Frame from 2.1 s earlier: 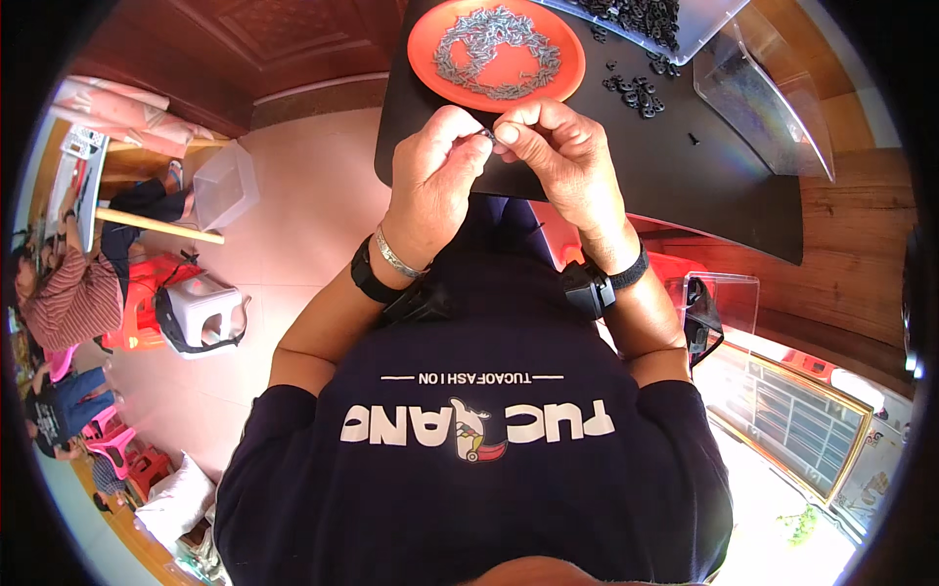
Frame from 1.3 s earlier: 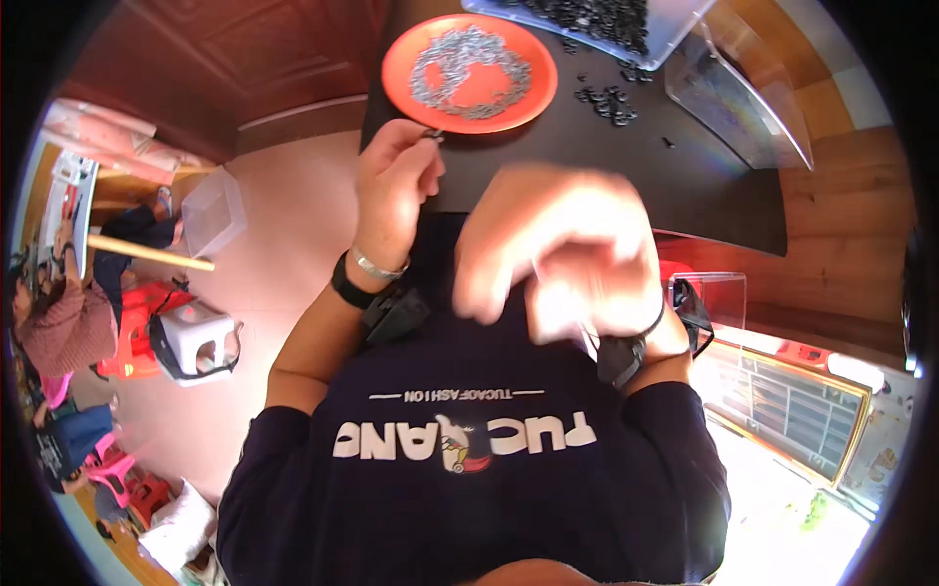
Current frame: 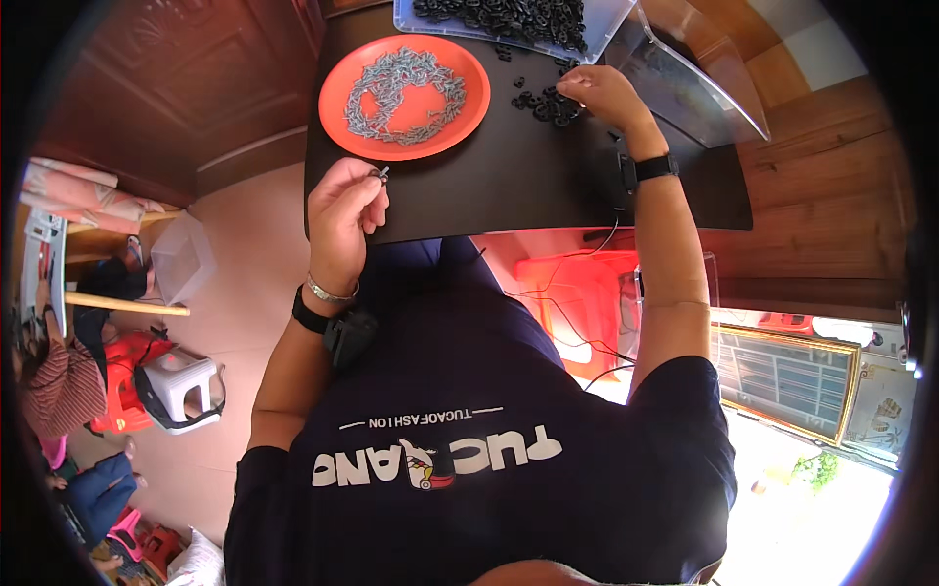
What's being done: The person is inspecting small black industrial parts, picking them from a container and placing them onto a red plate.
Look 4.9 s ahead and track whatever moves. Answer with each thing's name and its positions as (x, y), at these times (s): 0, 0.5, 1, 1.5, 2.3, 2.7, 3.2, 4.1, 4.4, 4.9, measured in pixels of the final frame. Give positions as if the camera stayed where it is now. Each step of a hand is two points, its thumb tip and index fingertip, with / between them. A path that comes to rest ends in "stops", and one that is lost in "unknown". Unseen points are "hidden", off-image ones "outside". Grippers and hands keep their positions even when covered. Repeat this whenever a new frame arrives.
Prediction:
small black plastic clip lever: (379, 176) (381, 176) (395, 164) (424, 162) (406, 159) (406, 162) (406, 166) (410, 160) (416, 173) hidden
small black plastic hook body: hidden (552, 74) (496, 105) (443, 160) (424, 160) (421, 160) (420, 149) (418, 157) (423, 175) hidden
left hand: (371, 178)/(379, 180) (374, 178)/(383, 183) (383, 164)/(393, 172) (407, 161)/(425, 165) (392, 160)/(408, 164) (396, 163)/(406, 167) (400, 166)/(407, 175) (403, 162)/(414, 175) (419, 177)/(426, 192) (409, 190)/(426, 196)
right hand: (559, 86)/(564, 85) (551, 82)/(560, 76) (517, 107)/(503, 100) (456, 164)/(445, 147) (433, 161)/(425, 141) (434, 159)/(426, 132) (438, 150)/(430, 134) (422, 179)/(419, 150) (427, 199)/(416, 165) (420, 215)/(406, 176)

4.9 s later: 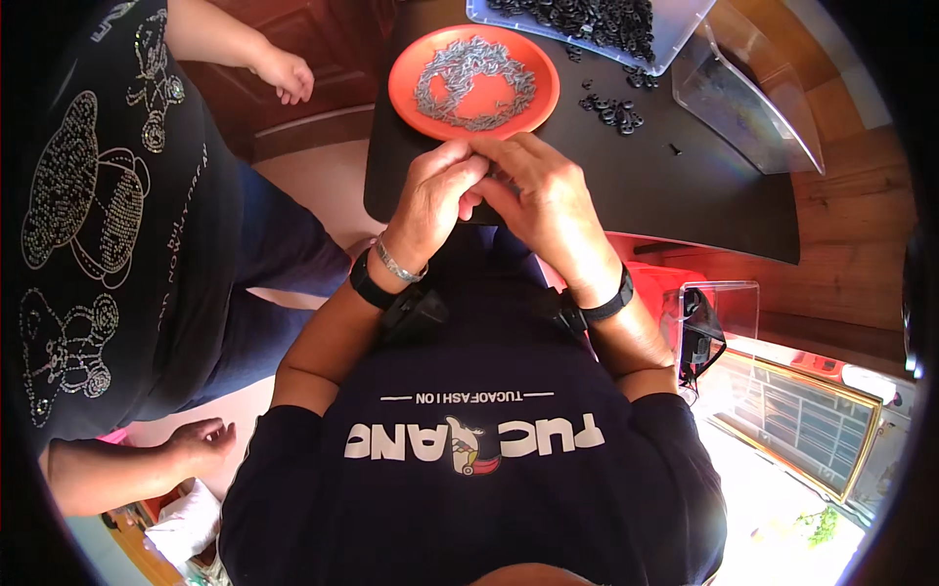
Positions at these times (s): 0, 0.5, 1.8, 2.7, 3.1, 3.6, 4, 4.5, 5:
small black plastic clip lever: hidden hidden hidden (501, 100) (467, 123) (458, 132) (448, 127) (452, 143) (442, 141)
left hand: (480, 157)/(495, 168) (473, 157)/(491, 172) (437, 131)/(452, 145) (452, 124)/(466, 131) (455, 124)/(463, 125) (449, 133)/(454, 141) (446, 136)/(444, 139) (445, 145)/(445, 148) (431, 142)/(430, 148)
right hand: (488, 182)/(480, 143) (495, 182)/(484, 148) (604, 68)/(604, 59) (511, 103)/(504, 99) (480, 133)/(479, 118) (468, 143)/(463, 132) (462, 142)/(460, 129) (464, 153)/(465, 146) (456, 153)/(451, 147)

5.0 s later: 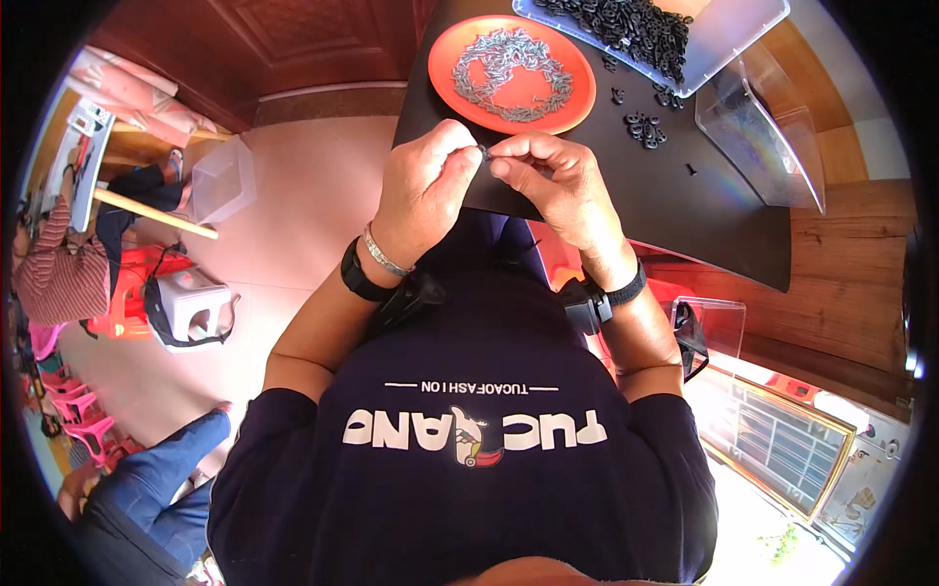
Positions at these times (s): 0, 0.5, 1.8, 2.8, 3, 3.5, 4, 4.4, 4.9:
tiny silver spring: hidden hidden hidden hidden hidden (536, 121) (513, 156) (502, 162) (484, 153)
left hand: (472, 153)/(469, 159) (474, 151)/(480, 168) (480, 155)/(484, 171) (487, 168)/(486, 175) (484, 168)/(483, 173) (482, 158)/(485, 167) (490, 170)/(486, 169) (493, 169)/(488, 174) (470, 162)/(473, 172)
right hand: (500, 169)/(493, 160) (502, 165)/(495, 152) (532, 71)/(529, 66) (493, 71)/(501, 63) (512, 70)/(521, 68) (548, 125)/(540, 118) (530, 152)/(522, 152) (513, 163)/(512, 166) (544, 145)/(537, 133)

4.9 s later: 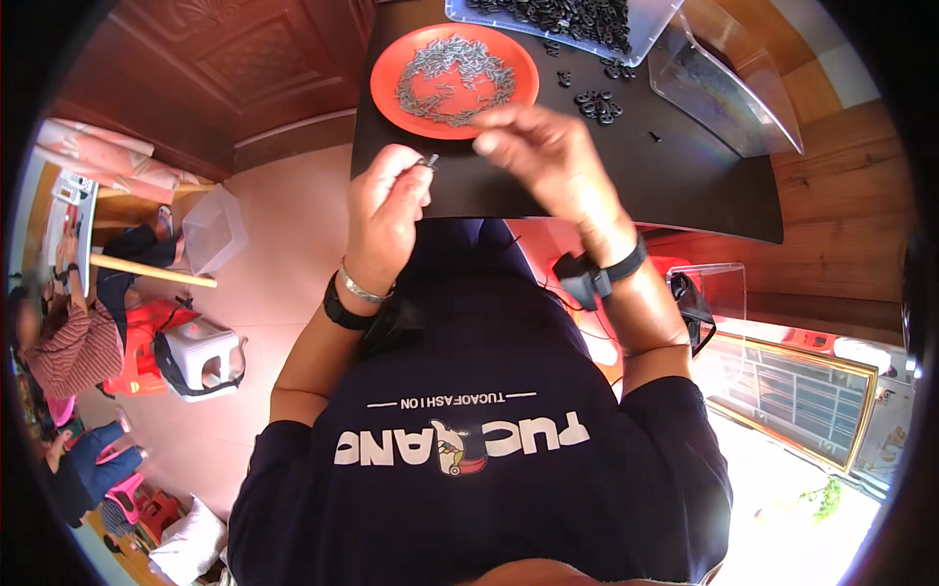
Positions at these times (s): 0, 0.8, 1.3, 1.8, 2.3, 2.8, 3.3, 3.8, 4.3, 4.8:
small black plastic clip lever: (425, 164) (422, 164) (452, 131) (442, 142) (437, 146) (427, 141) (449, 161) (444, 158) (457, 154) (448, 148)
tiny silver spring: (434, 158) (428, 157) (454, 120) (445, 130) (441, 136) (429, 129) (455, 151) (448, 144) hidden hidden
small black plastic hook body: hidden (601, 83) (489, 126) (474, 151) (460, 154) (461, 155) (465, 168) (460, 171) (463, 138) (456, 147)
left hand: (422, 169)/(428, 178) (419, 165)/(422, 176) (434, 128)/(452, 137) (424, 139)/(444, 149) (421, 145)/(441, 152) (410, 140)/(429, 148) (434, 152)/(446, 163) (428, 151)/(444, 164) (450, 157)/(454, 170) (444, 154)/(448, 172)
right hand: (490, 138)/(483, 128) (604, 88)/(602, 78) (503, 136)/(491, 106) (481, 161)/(473, 137) (476, 153)/(467, 141) (481, 152)/(470, 147) (479, 159)/(469, 156) (474, 153)/(464, 152) (483, 135)/(476, 123) (466, 164)/(459, 137)

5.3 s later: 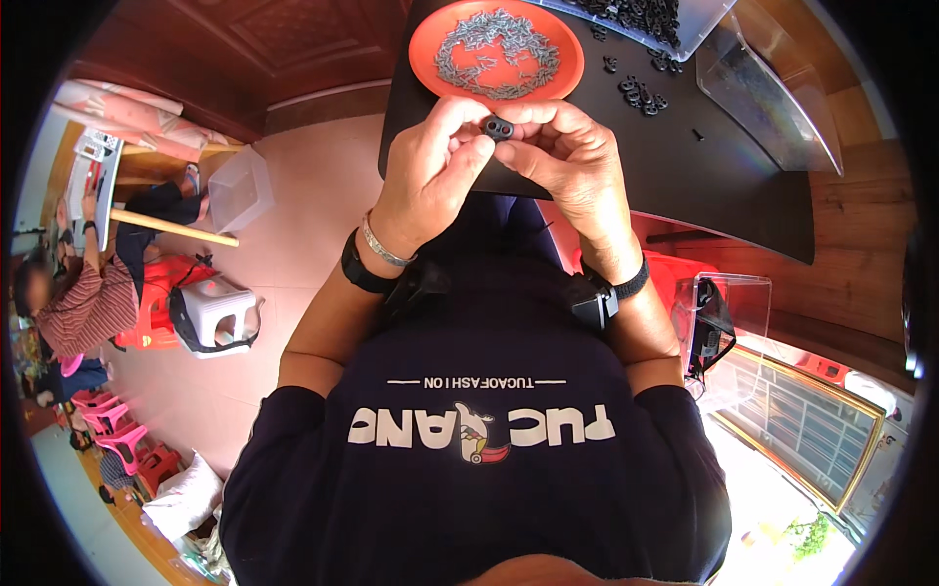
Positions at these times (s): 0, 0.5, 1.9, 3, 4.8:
left hand: (483, 141)/(485, 126) (488, 153)/(483, 126) (483, 130)/(486, 135) (485, 146)/(487, 152) (475, 141)/(483, 148)
right hand: (504, 153)/(501, 110) (507, 160)/(499, 124) (636, 76)/(642, 71) (497, 143)/(494, 139) (511, 51)/(505, 48)

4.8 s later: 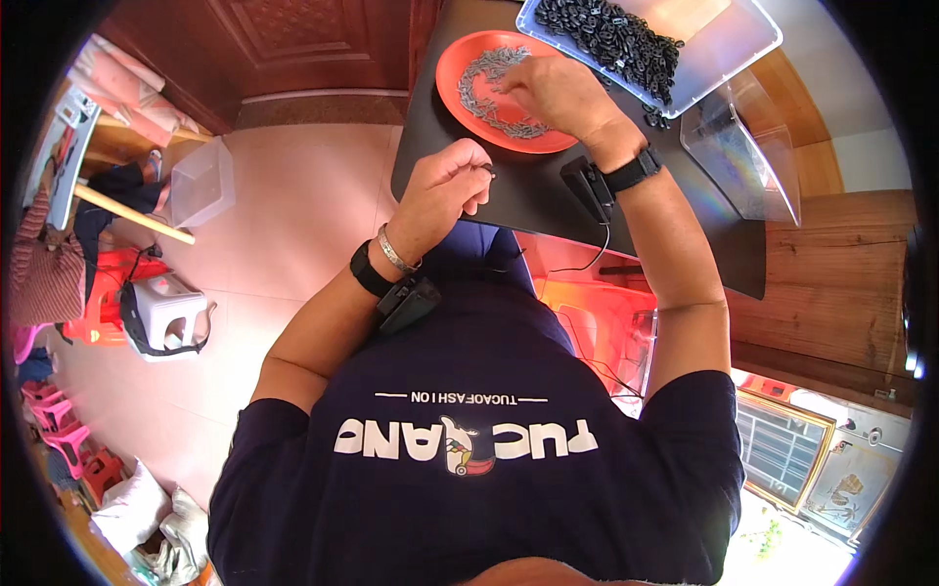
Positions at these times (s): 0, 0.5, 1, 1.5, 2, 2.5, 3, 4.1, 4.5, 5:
tiny silver spring: hidden hidden (531, 90) (522, 159) (514, 173) (496, 163) (481, 155) (503, 151) (508, 157) (513, 164)
small black plastic hook body: hidden hidden hidden hidden hidden hidden hidden (554, 153) (538, 164) (524, 173)
right hand: (524, 89)/(517, 86) (496, 95)/(494, 92) (543, 105)/(542, 100) (540, 156)/(530, 160) (528, 169)/(521, 173) (511, 181)/(511, 177) (626, 135)/(629, 120) (568, 153)/(559, 141) (556, 163)/(537, 151) (535, 185)/(533, 160)

